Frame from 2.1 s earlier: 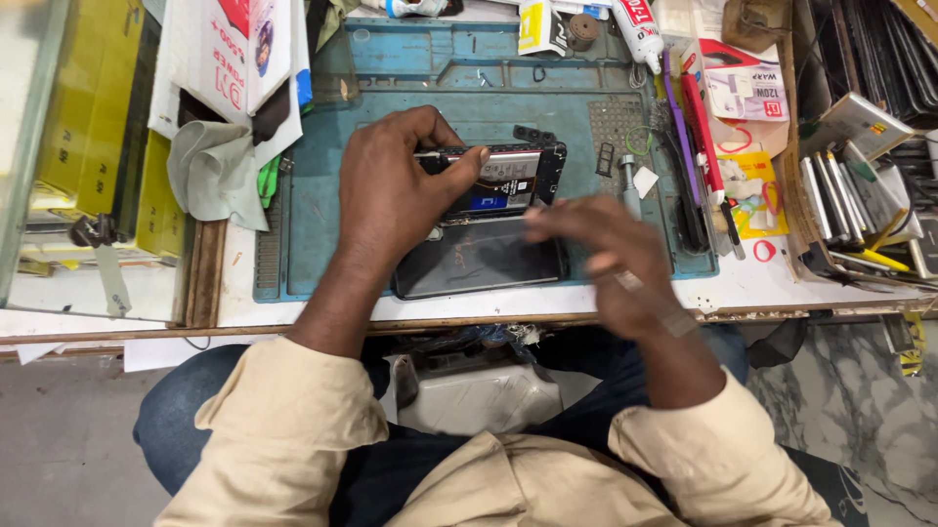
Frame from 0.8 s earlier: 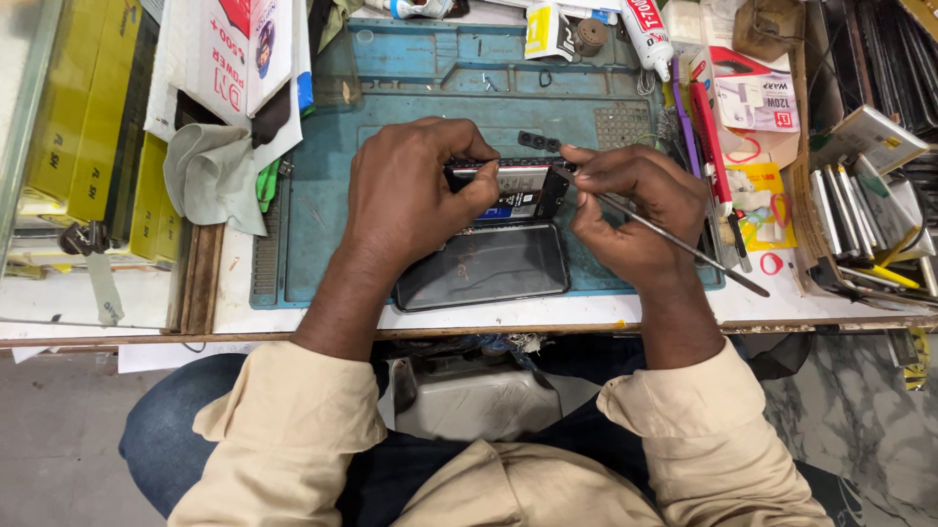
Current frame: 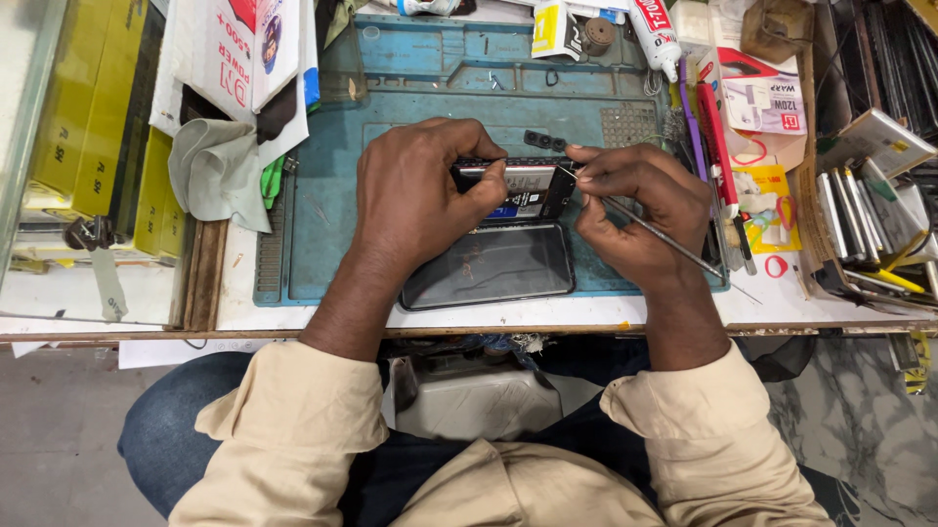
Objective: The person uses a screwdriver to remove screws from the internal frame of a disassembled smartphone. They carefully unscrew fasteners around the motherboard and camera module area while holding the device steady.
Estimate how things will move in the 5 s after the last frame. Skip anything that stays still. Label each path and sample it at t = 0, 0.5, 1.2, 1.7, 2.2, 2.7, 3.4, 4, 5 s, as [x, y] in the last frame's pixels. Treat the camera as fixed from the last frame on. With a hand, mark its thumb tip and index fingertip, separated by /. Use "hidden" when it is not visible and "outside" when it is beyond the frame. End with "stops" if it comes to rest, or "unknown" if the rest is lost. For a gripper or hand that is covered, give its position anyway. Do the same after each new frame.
thin metal pry tool: [660, 234] [652, 238] [645, 241] [647, 242] [647, 243] [628, 250] [622, 249] [629, 250] [614, 261]
left hand: [497, 170]/[489, 161] [497, 170]/[487, 159] [497, 174]/[485, 164] [495, 175]/[481, 165] [496, 174]/[482, 165] [517, 177]/[477, 172] stops
right hand: [577, 190]/[590, 184] [574, 194]/[582, 185] [568, 197]/[578, 191] [573, 197]/[581, 193] [572, 196]/[580, 192] [564, 202]/[569, 198] [555, 209]/[560, 199] [561, 208]/[569, 203] [550, 209]/[552, 204]

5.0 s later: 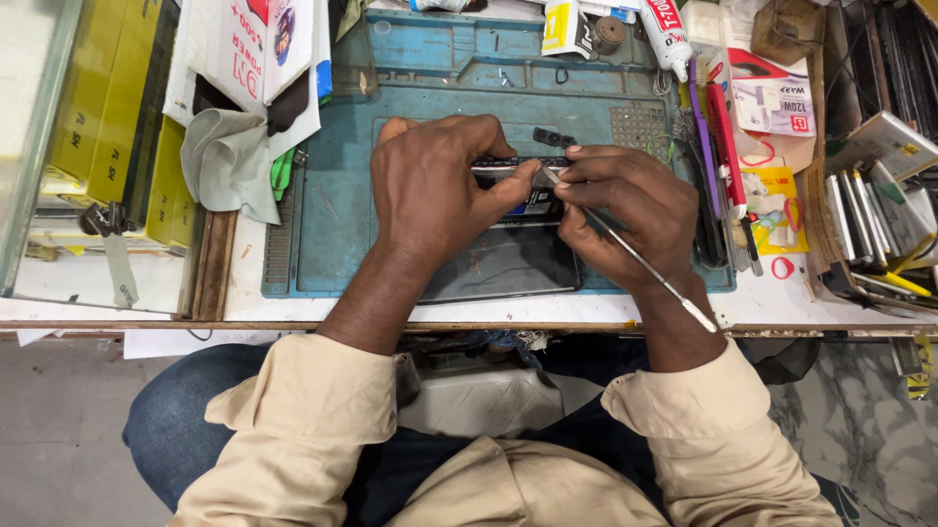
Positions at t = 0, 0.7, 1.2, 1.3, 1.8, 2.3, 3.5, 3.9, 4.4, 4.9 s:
opened smartphone body with exposed battery: [529, 196] [521, 196] [517, 202] [517, 201] [516, 203] [517, 201] [508, 200] stops
thin metal pry tool: [630, 250] [624, 249] [605, 253] [612, 253] [607, 251] [610, 249] [610, 247] [608, 247] [595, 247] [585, 250]
left hand: [535, 170]/[493, 166] [511, 169]/[495, 168] [511, 171]/[494, 166] [509, 174]/[493, 168] [509, 173]/[490, 166] [509, 171]/[493, 165] [490, 174]/[492, 159] stops
right hand: [566, 199]/[569, 194] [557, 202]/[560, 194] [540, 204]/[544, 198] [543, 204]/[547, 197] [541, 203]/[545, 196] [538, 203]/[545, 194] [531, 197]/[530, 183] [531, 200]/[530, 189] [528, 197]/[527, 188] [522, 197]/[515, 186]

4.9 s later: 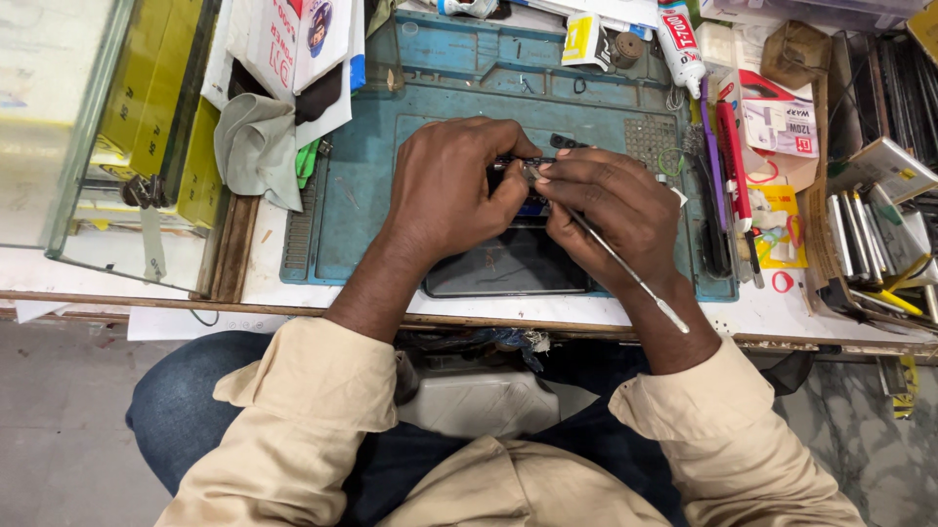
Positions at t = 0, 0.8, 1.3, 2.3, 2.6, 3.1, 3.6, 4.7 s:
opened smartphone body with exposed battery: [533, 201] [528, 203] [510, 197] [508, 201] [509, 202] [509, 201] [509, 200] [521, 190]
thin metal pry tool: [608, 250] [601, 254] [592, 252] [577, 264] [578, 261] [586, 259] [586, 256] [676, 223]
left hand: [517, 170]/[523, 159] [512, 171]/[528, 157] [494, 176]/[522, 149] [494, 179]/[492, 168] [493, 176]/[493, 168] [491, 180]/[495, 168] [494, 173]/[489, 165] [500, 168]/[493, 164]
right hand: [549, 196]/[545, 184] [540, 199]/[537, 184] [538, 201]/[532, 187] [526, 205]/[520, 192] [525, 206]/[518, 189] [527, 205]/[517, 190] [526, 204]/[517, 187] [608, 152]/[592, 132]

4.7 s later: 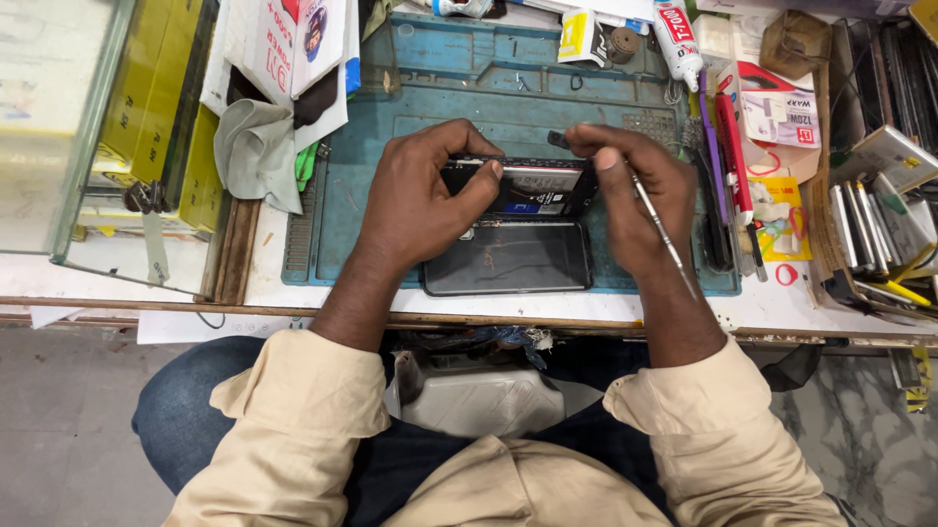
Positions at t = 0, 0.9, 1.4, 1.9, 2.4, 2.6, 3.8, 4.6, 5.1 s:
opened smartphone body with exposed battery: [516, 189] [524, 187] [519, 187] [519, 185] [518, 187] [516, 186] [509, 176] [496, 181] [498, 189]
thin metal pry tool: [654, 217] [695, 207] [679, 197] [663, 187] stops
gray precision screwdriver: [653, 210] [653, 210] [653, 210] [653, 210] [685, 189] [683, 212] [674, 24] [625, 126] [617, 132]
left hand: [495, 167]/[489, 163] [471, 138]/[491, 155] [451, 130]/[476, 147] [457, 150]/[477, 146] [450, 174]/[477, 153] [444, 173]/[476, 148] [457, 166]/[473, 138] [440, 168]/[456, 135] [441, 170]/[451, 143]
right hand: [601, 150]/[585, 131] [649, 205]/[657, 240] [652, 223]/[675, 241] [662, 200]/[684, 175] [670, 207]/[687, 181] [675, 204]/[699, 177] [673, 23]/[683, 4] [581, 145]/[573, 139] [578, 159]/[574, 165]

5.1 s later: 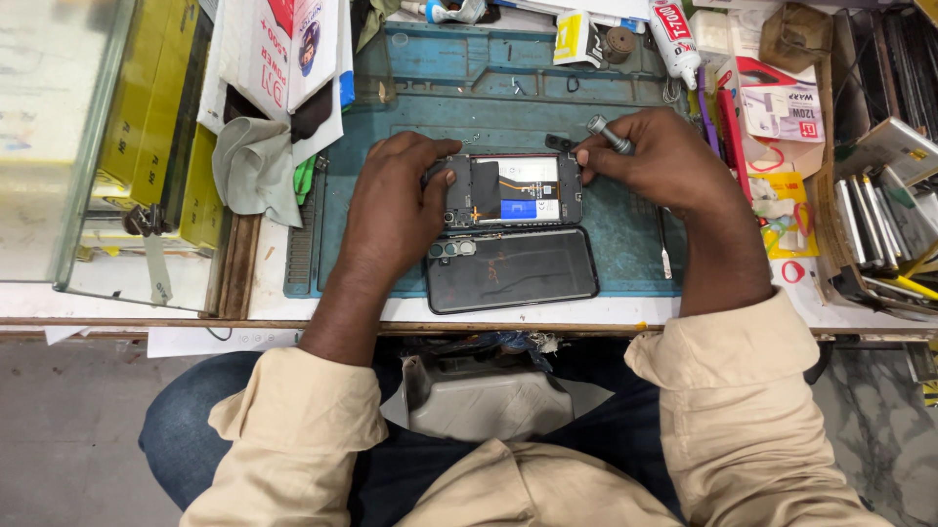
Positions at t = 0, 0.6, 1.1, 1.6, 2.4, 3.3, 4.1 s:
gray precision screwdriver: [613, 138] [609, 142] [615, 127] [577, 33] [517, 93] [517, 98] [507, 109]
left hand: [446, 176]/[456, 149] [450, 180]/[455, 154] [450, 178]/[451, 155] [435, 172]/[436, 150] [449, 178]/[448, 148] [452, 182]/[449, 151] [455, 178]/[449, 163]
right hand: [581, 159]/[578, 165] [583, 172]/[578, 164] [589, 141]/[589, 135] [549, 66]/[562, 26] [501, 109]/[515, 49] [509, 116]/[523, 58] [505, 115]/[523, 54]

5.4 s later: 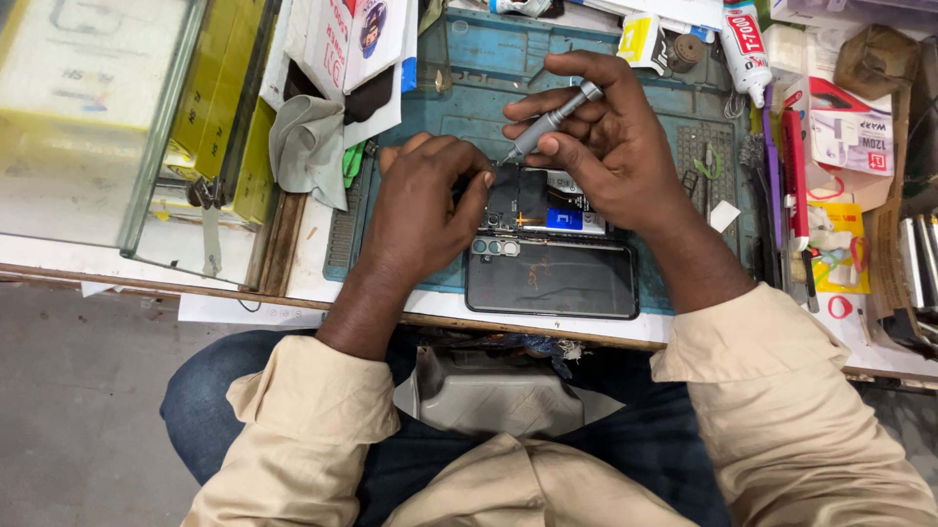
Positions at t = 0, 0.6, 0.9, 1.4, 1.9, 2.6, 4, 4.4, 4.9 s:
gray precision screwdriver: [551, 122] [559, 113] [659, 73] [684, 166] [667, 176] [665, 174] [657, 177] [651, 169] [654, 176]
left hand: [485, 179]/[482, 183] [476, 169]/[476, 172] [498, 179]/[496, 178] [506, 228]/[511, 218] [500, 234]/[504, 226] [500, 229]/[499, 220] stops
right hand: [542, 140]/[551, 65] [552, 127]/[573, 55] [639, 87]/[705, 11] [661, 173]/[711, 123] [645, 180]/[685, 129] [637, 182]/[675, 126] [617, 187]/[654, 131] [629, 189]/[663, 118] [614, 185]/[665, 123]

